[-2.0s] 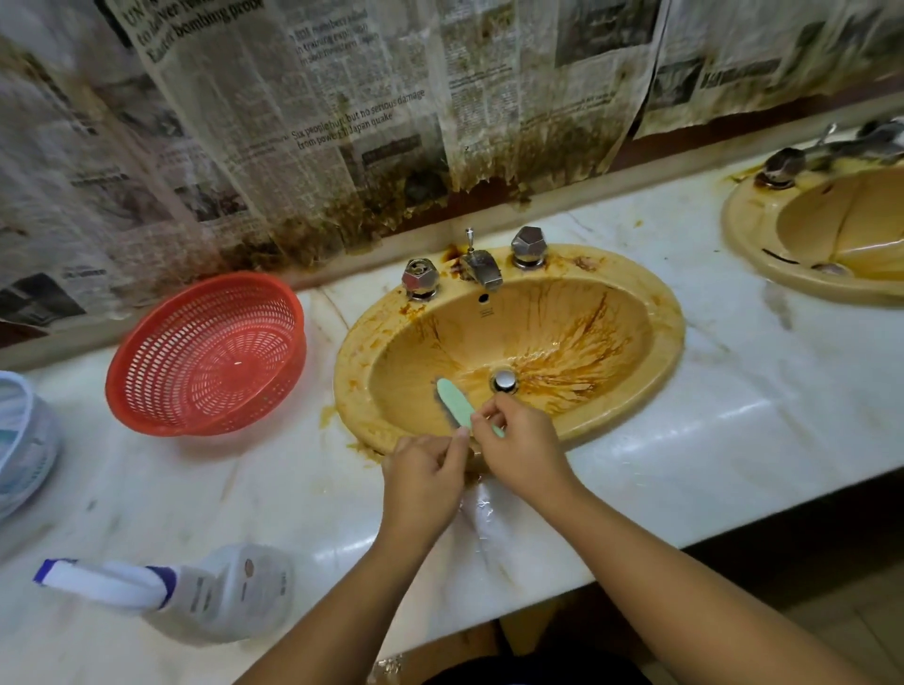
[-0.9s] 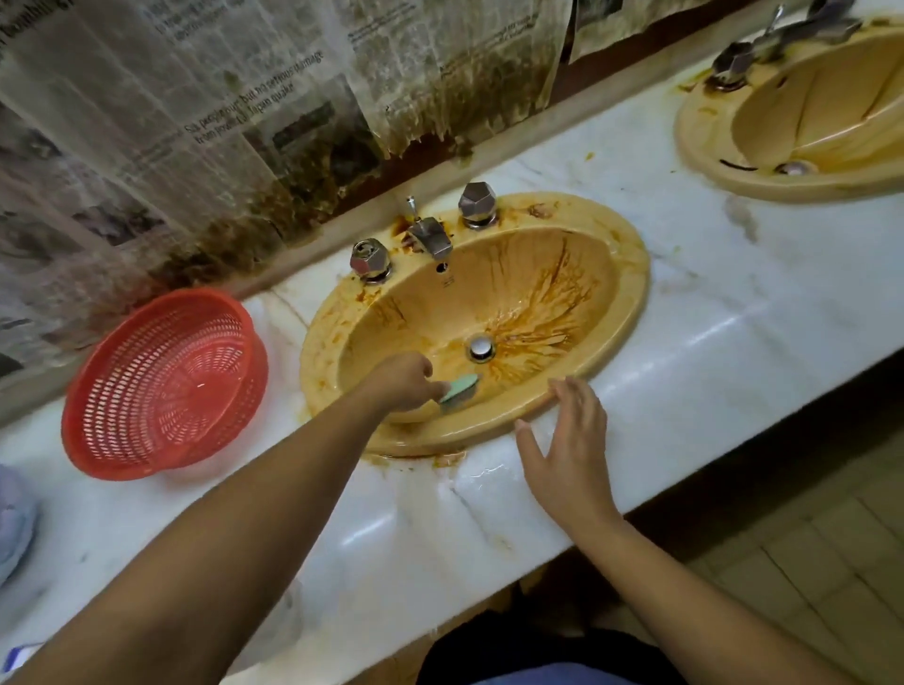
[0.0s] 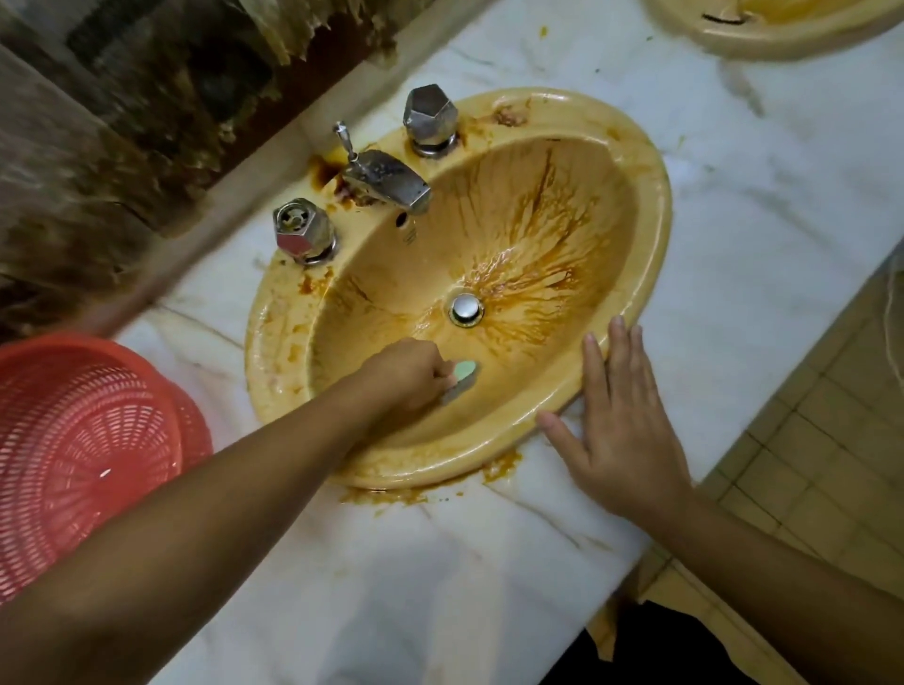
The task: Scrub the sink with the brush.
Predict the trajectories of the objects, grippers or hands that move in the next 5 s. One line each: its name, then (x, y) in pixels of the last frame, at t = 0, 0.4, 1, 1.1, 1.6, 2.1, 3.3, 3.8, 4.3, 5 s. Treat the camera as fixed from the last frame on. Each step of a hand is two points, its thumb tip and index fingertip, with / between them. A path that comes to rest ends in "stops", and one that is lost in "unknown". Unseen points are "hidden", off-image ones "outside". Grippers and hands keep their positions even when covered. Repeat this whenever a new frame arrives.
mint green scrub brush: (459, 376) (466, 401) (489, 371) (464, 354) (531, 350) (560, 326) (469, 344) (466, 353) (513, 338) (484, 320)
left hand: (457, 374)/(445, 383) (454, 401)/(439, 424) (489, 370)/(480, 392) (464, 360)/(450, 380) (531, 352)/(509, 385) (559, 328)/(545, 366) (468, 354)/(452, 379) (465, 358)/(451, 377) (513, 337)/(492, 369) (481, 332)/(466, 357)
right hand: (545, 409)/(600, 332) (543, 410)/(599, 333) (544, 410)/(599, 334) (543, 411)/(600, 333) (544, 410)/(599, 333) (544, 409)/(598, 333) (543, 411)/(598, 335) (562, 400)/(617, 332) (633, 345)/(663, 291) (632, 344)/(664, 287)

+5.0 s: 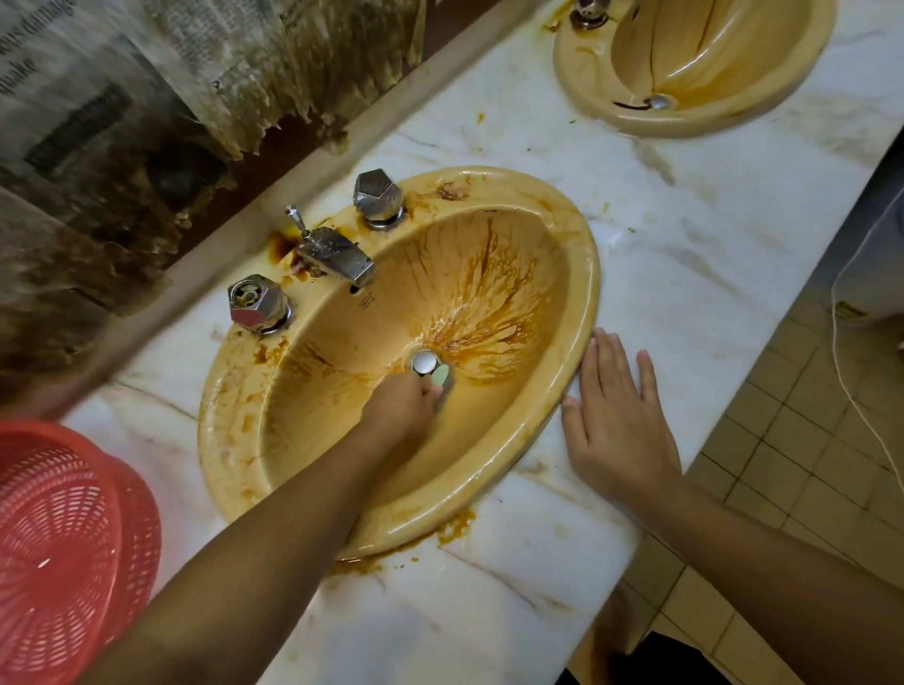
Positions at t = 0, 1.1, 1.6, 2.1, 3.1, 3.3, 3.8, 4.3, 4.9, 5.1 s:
mint green scrub brush: (439, 377) (538, 322) (535, 329) (465, 421) (487, 381) (504, 348) (537, 304) (540, 301) (463, 381) (491, 344)
left hand: (438, 389)/(423, 415) (543, 329)/(533, 360) (538, 337)/(522, 367) (458, 426)/(433, 451) (484, 386)/(467, 413) (508, 354)/(490, 382) (538, 318)/(532, 344) (545, 314)/(533, 347) (470, 386)/(456, 414) (497, 350)/(487, 367)
right hand: (573, 396)/(598, 341) (572, 395)/(596, 342) (571, 397)/(596, 342) (570, 396)/(597, 341) (587, 381)/(600, 325) (606, 327)/(611, 273) (600, 324)/(607, 267) (601, 326)/(606, 268) (609, 309)/(603, 261) (599, 306)/(602, 259)

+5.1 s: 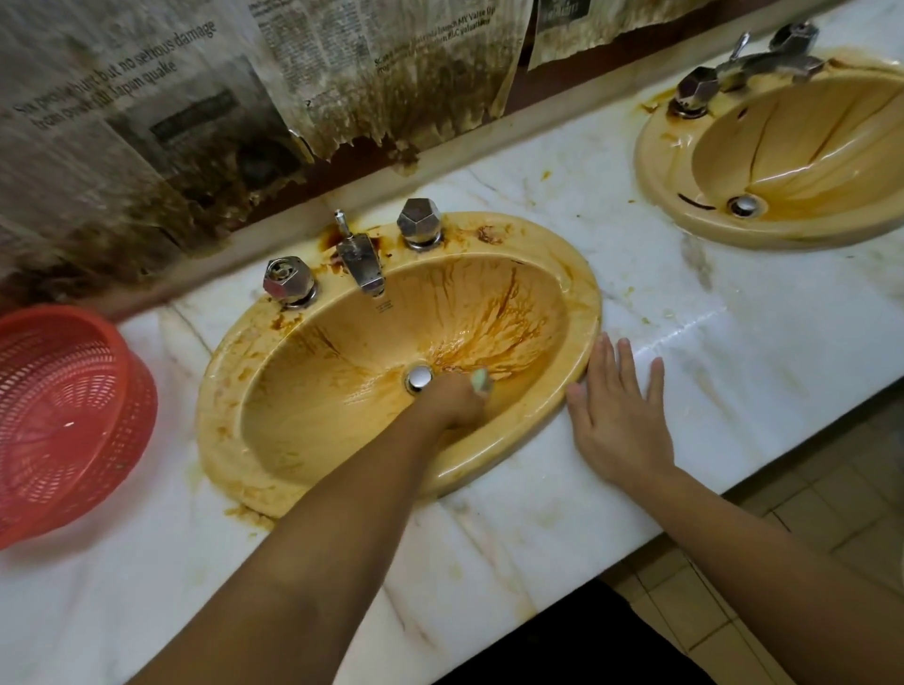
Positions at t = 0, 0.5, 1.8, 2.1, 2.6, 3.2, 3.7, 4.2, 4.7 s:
mint green scrub brush: (479, 381) (517, 360) (529, 350) (482, 403) (494, 396) (459, 392) (459, 389) (463, 386) (524, 353)
left hand: (482, 389)/(469, 401) (520, 371)/(505, 386) (532, 360)/(516, 386) (472, 415)/(458, 431) (491, 404)/(483, 431) (458, 406)/(445, 413) (455, 404)/(447, 408) (462, 392)/(451, 414) (523, 359)/(517, 343)
right hand: (576, 382)/(602, 339) (571, 381)/(602, 339) (568, 382)/(603, 340) (568, 381)/(603, 337) (568, 380)/(603, 336) (567, 382)/(604, 337) (570, 381)/(606, 338) (583, 321)/(593, 273) (576, 299)/(575, 252)

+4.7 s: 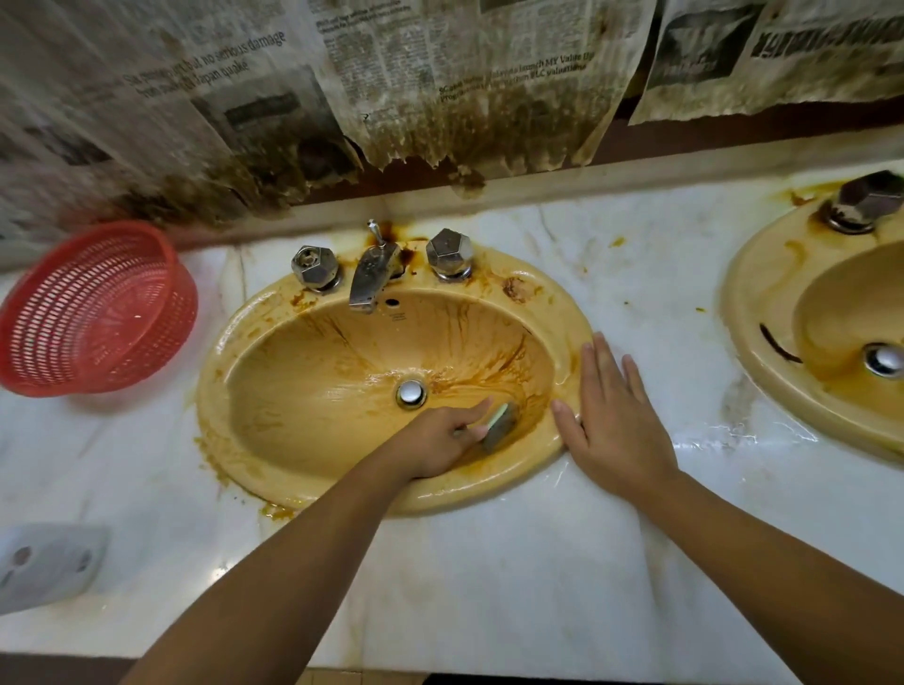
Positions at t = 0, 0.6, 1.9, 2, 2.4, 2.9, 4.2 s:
mint green scrub brush: (494, 422) (517, 413) (483, 424) (490, 411) (488, 404) (519, 364) (518, 342)
left hand: (486, 430)/(496, 408) (504, 428)/(517, 418) (483, 420)/(479, 433) (492, 408)/(491, 428) (489, 400)/(488, 420) (516, 360)/(520, 395) (515, 337)/(526, 364)
right hand: (559, 398)/(591, 345) (559, 398)/(589, 345) (570, 360)/(554, 317) (575, 345)/(560, 303) (573, 303)/(552, 268) (564, 271)/(538, 247) (561, 271)/(538, 246)

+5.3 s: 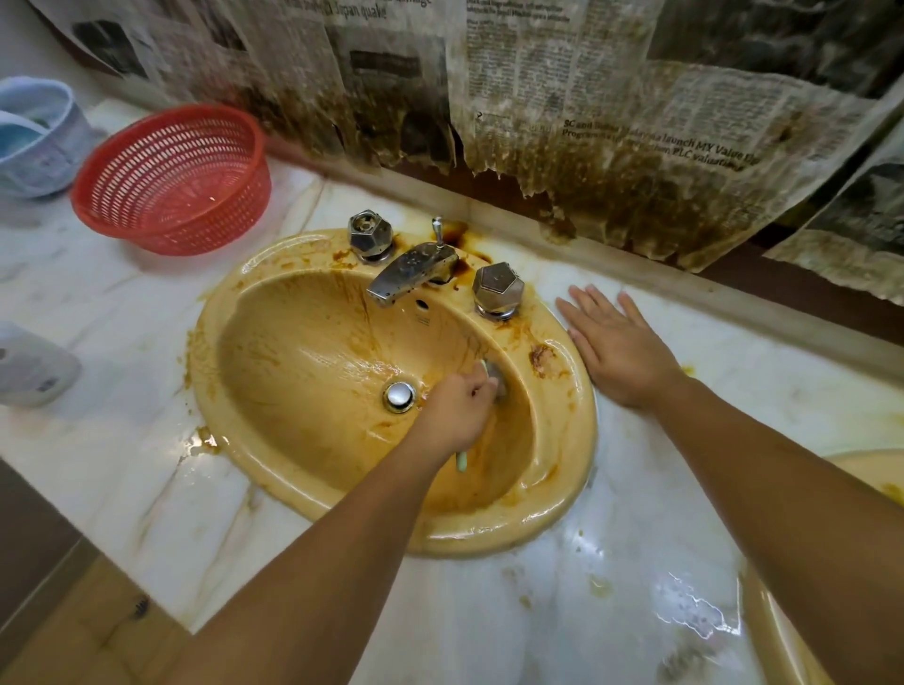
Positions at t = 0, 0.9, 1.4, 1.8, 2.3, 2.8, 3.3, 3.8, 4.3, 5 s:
mint green scrub brush: (486, 381) (475, 409) (461, 404) (450, 400) (436, 392) (454, 419) (474, 451) (444, 487) (468, 452) (422, 323)
left hand: (491, 380)/(496, 408) (471, 421)/(463, 423) (429, 418)/(427, 418) (460, 401)/(462, 416) (438, 387)/(439, 396) (392, 440)/(386, 444) (460, 465)/(469, 449) (440, 489)/(410, 509) (466, 457)/(460, 456) (434, 328)/(412, 318)
right hand: (574, 328)/(563, 295) (577, 327)/(565, 296) (577, 326)/(564, 295) (578, 325)/(566, 294) (577, 325)/(564, 296) (581, 329)/(573, 299) (607, 418)/(609, 379) (580, 511)/(598, 463) (556, 370)/(565, 325) (540, 290)/(522, 266)

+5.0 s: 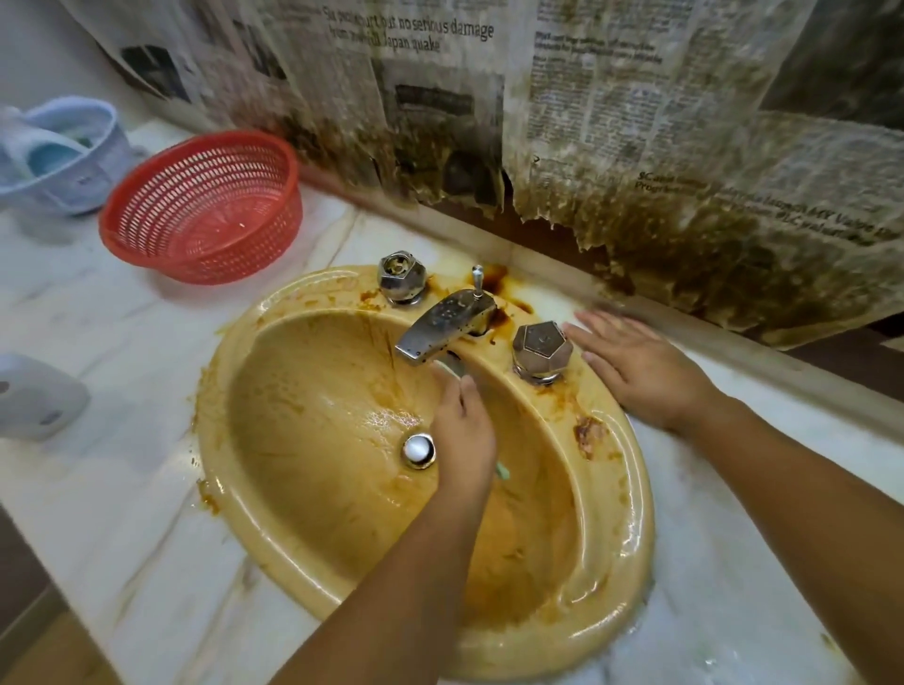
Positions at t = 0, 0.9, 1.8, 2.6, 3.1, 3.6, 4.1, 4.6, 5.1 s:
mint green scrub brush: (452, 376) (467, 402) (441, 367) (439, 374) (413, 377) (382, 325) (386, 379) (355, 336) (450, 433)
left hand: (464, 384)/(441, 368) (476, 400)/(486, 412) (442, 352)/(455, 362) (443, 377)/(451, 389) (421, 381)/(425, 388) (398, 338)/(383, 313) (395, 374)/(401, 380) (368, 337)/(350, 335) (446, 450)/(443, 437)

